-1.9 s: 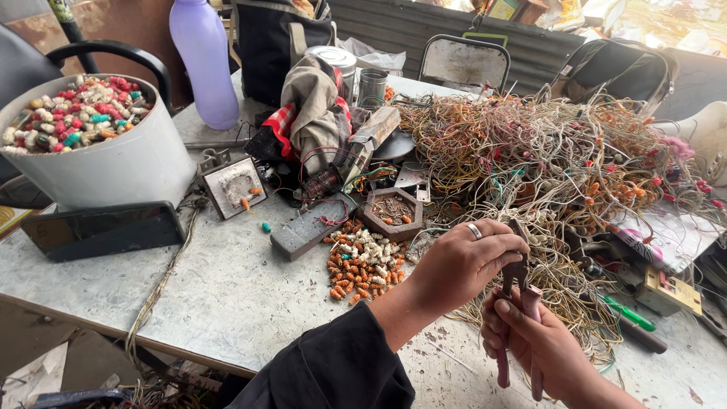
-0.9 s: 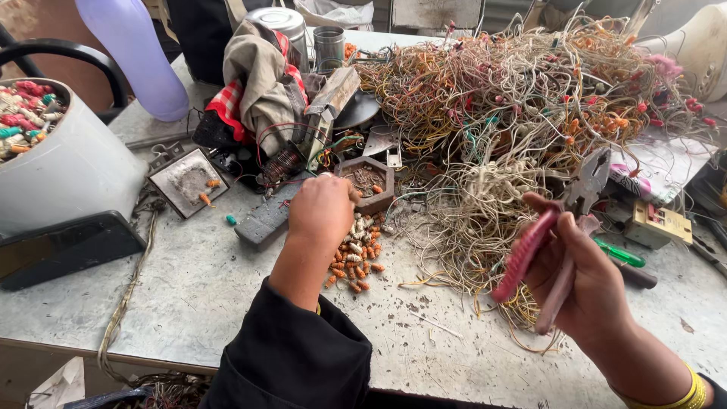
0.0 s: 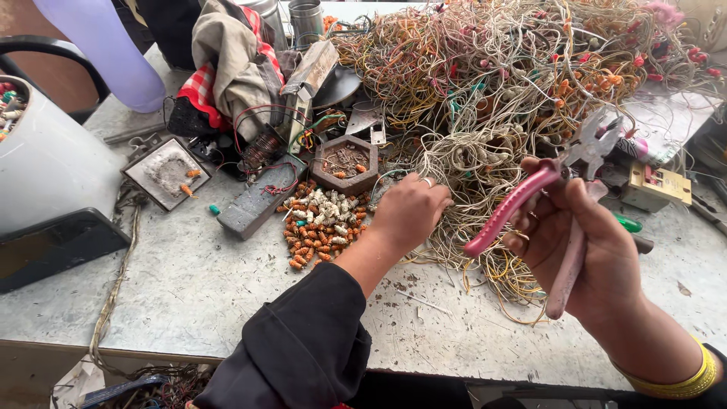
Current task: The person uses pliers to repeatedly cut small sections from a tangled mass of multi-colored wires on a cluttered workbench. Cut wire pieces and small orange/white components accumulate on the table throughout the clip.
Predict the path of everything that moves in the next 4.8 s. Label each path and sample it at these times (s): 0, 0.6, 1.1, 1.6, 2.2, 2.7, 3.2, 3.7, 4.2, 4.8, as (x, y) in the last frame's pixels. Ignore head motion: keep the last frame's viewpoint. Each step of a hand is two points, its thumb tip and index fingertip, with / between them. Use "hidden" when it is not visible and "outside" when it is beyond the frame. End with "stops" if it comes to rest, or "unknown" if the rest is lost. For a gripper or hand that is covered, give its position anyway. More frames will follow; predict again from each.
red-handled pliers: (568, 191) (476, 250) (459, 256) (473, 245) (493, 235) (490, 234) (489, 232) (490, 237) (490, 232) (490, 239)
tangled bunch of cream wires: (477, 187) (455, 206) (464, 195) (504, 196) (502, 194) (496, 194) (495, 192) (500, 191) (492, 197) (501, 192)
left hand: (446, 206)/(441, 199) (431, 175)/(437, 158) (432, 171)/(433, 159) (453, 203)/(457, 190) (459, 208)/(464, 190) (461, 205)/(463, 189) (462, 208)/(462, 191) (462, 211)/(463, 193) (453, 208)/(457, 191) (457, 197)/(459, 185)
right hand: (579, 182)/(529, 167) (489, 250)/(445, 241) (465, 261)/(431, 254) (475, 252)/(446, 235) (485, 253)/(466, 240) (479, 254)/(463, 240) (479, 257)/(473, 242) (481, 262)/(477, 228) (477, 264)/(467, 237) (471, 256)/(449, 254)

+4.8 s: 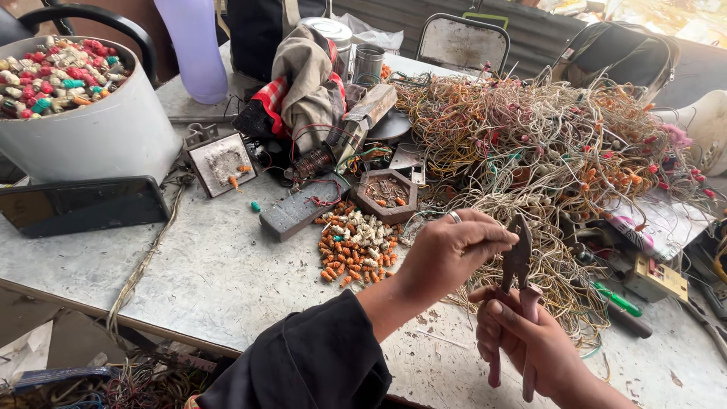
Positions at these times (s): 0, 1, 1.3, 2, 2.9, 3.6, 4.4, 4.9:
red-handled pliers: (516, 293) (487, 315) (480, 323) (478, 325) (495, 287) (509, 286) stops
tangled bunch of cream wires: (543, 252) (536, 254) (536, 254) (558, 259) (552, 246) (549, 246) (542, 248) (543, 250)
left hand: (508, 247)/(514, 237) (464, 229)/(491, 215) (486, 256)/(519, 243) (513, 235)/(517, 215) (506, 234)/(513, 227) (485, 219)/(499, 211) (499, 241)/(500, 225) (499, 239)/(504, 227)
right hand: (496, 305)/(473, 300) (490, 330)/(460, 303) (483, 339)/(444, 313) (486, 340)/(443, 318) (504, 294)/(474, 279) (504, 289)/(481, 275) (499, 292)/(483, 272) (498, 293)/(481, 269)

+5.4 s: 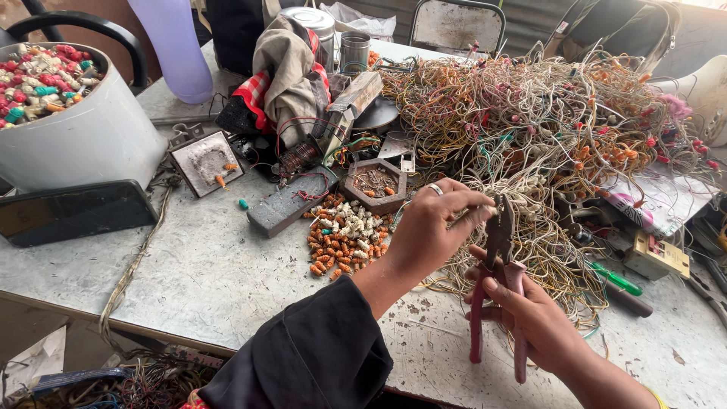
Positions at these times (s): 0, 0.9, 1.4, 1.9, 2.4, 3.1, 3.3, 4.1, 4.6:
red-handled pliers: (498, 273) (487, 279) (491, 276) (492, 275) (505, 275) (477, 284) (481, 284) (493, 274) (501, 281)
tangled bunch of cream wires: (532, 233) (533, 231) (538, 233) (539, 233) (544, 236) (527, 230) (543, 239) (566, 245) (566, 245)
left hand: (490, 215)/(488, 204) (472, 206)/(473, 196) (481, 221)/(486, 211) (483, 230)/(489, 221) (485, 229)/(488, 217) (467, 199)/(469, 188) (490, 223)/(493, 212) (499, 235)/(502, 223) (508, 244)/(505, 231)
right hand: (493, 282)/(476, 254) (486, 288)/(462, 263) (494, 287)/(463, 259) (495, 284)/(462, 256) (495, 283)/(467, 266) (488, 298)/(464, 277) (488, 294)/(463, 272) (493, 292)/(481, 248) (491, 291)/(481, 271)

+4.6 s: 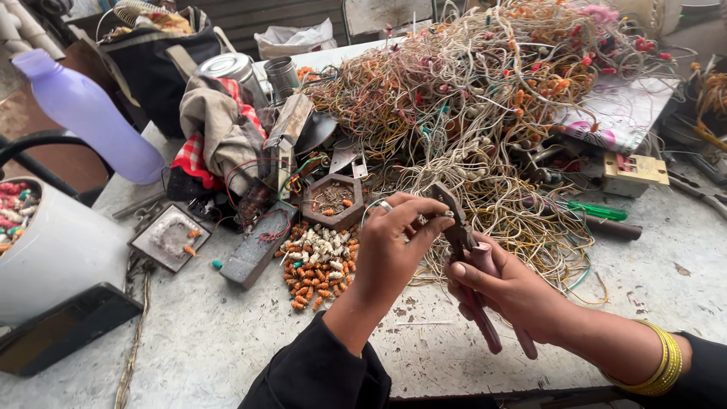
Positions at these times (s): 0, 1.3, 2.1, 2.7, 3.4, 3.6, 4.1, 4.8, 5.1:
red-handled pliers: (469, 254) (519, 229) (496, 245) (486, 253) (471, 262) (467, 264) (463, 260) (467, 251) (477, 251)
tangled bunch of cream wires: (502, 204) (476, 203) (468, 208) (465, 199) (490, 203) (487, 206) (488, 202) (498, 202) (499, 203)
left hand: (450, 221)/(444, 209) (448, 200)/(461, 194) (426, 198)/(438, 179) (415, 203)/(416, 197) (438, 194)/(438, 181) (435, 193)/(437, 174) (439, 192)/(441, 176) (448, 216)/(458, 200) (452, 213)/(457, 197)
right hand: (460, 268)/(450, 249) (523, 216)/(495, 212) (497, 234)/(471, 232) (485, 244)/(461, 241) (465, 258)/(443, 254) (465, 263)/(444, 255) (466, 265)/(447, 246) (468, 260)/(450, 241) (470, 257)/(464, 252)

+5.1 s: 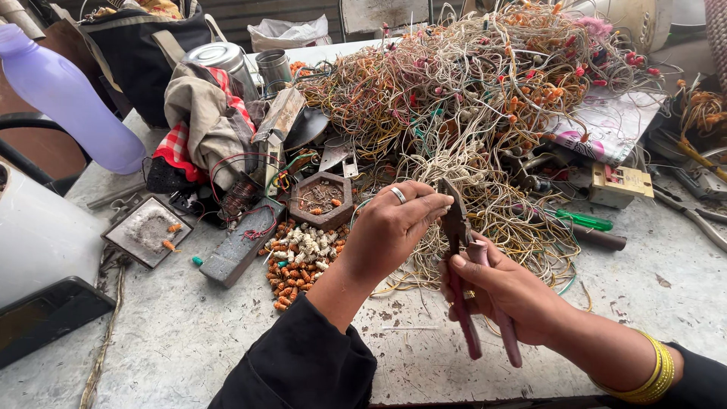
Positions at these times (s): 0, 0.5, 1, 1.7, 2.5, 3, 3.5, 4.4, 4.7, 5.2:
red-handled pliers: (466, 252) (462, 254) (444, 264) (452, 258) (461, 272) (498, 237) (515, 226) (469, 270) stops
tangled bunch of cream wires: (491, 204) (481, 205) (482, 202) (496, 208) (438, 214) (438, 214) (438, 214) (488, 210) (484, 209) (484, 214)
left hand: (443, 213)/(449, 197) (408, 178)/(412, 171) (412, 194)/(409, 185) (439, 219)/(440, 204) (370, 179)/(373, 169) (275, 222)/(287, 218) (360, 201)/(354, 178) (426, 181)/(434, 169) (423, 181)/(421, 171) (433, 176)/(423, 178)
right hand: (459, 259)/(453, 253) (460, 255)/(438, 246) (448, 274)/(426, 260) (452, 265)/(434, 237) (462, 259)/(432, 267) (498, 223)/(472, 228) (523, 208)/(488, 218) (472, 266)/(440, 267) stops

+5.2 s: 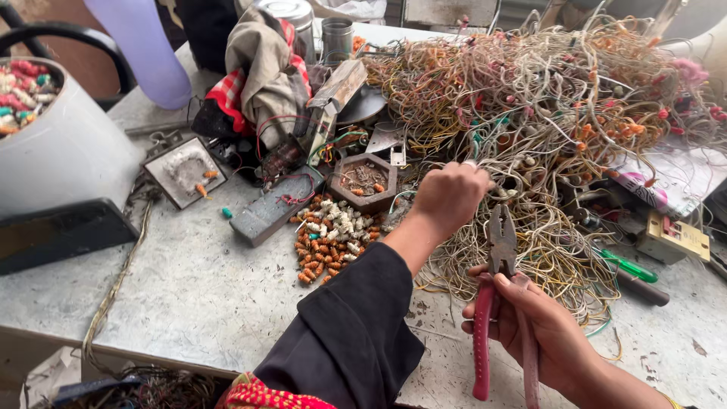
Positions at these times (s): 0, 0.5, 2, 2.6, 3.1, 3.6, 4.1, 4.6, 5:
red-handled pliers: (501, 286) (504, 287) (504, 272) (502, 278) (501, 268) (503, 266) (535, 262) (535, 257) (525, 255)
tangled bunch of cream wires: (528, 233) (532, 225) (533, 224) (531, 220) (534, 224) (540, 221) (534, 221) (525, 222) (527, 225)
left hand: (484, 182)/(473, 181) (478, 192)/(475, 188) (504, 184)/(514, 174) (474, 163)/(481, 151) (481, 189)/(492, 177) (492, 203)/(502, 193) (519, 221)/(522, 203) (522, 223)/(525, 206) (512, 216)/(518, 201)
right hand: (507, 277)/(473, 275) (510, 278)/(473, 271) (507, 264)/(482, 257) (504, 283)/(476, 260) (508, 296)/(485, 257) (514, 291)/(490, 246) (543, 285)/(533, 234) (535, 282)/(538, 228) (514, 270)/(511, 240)

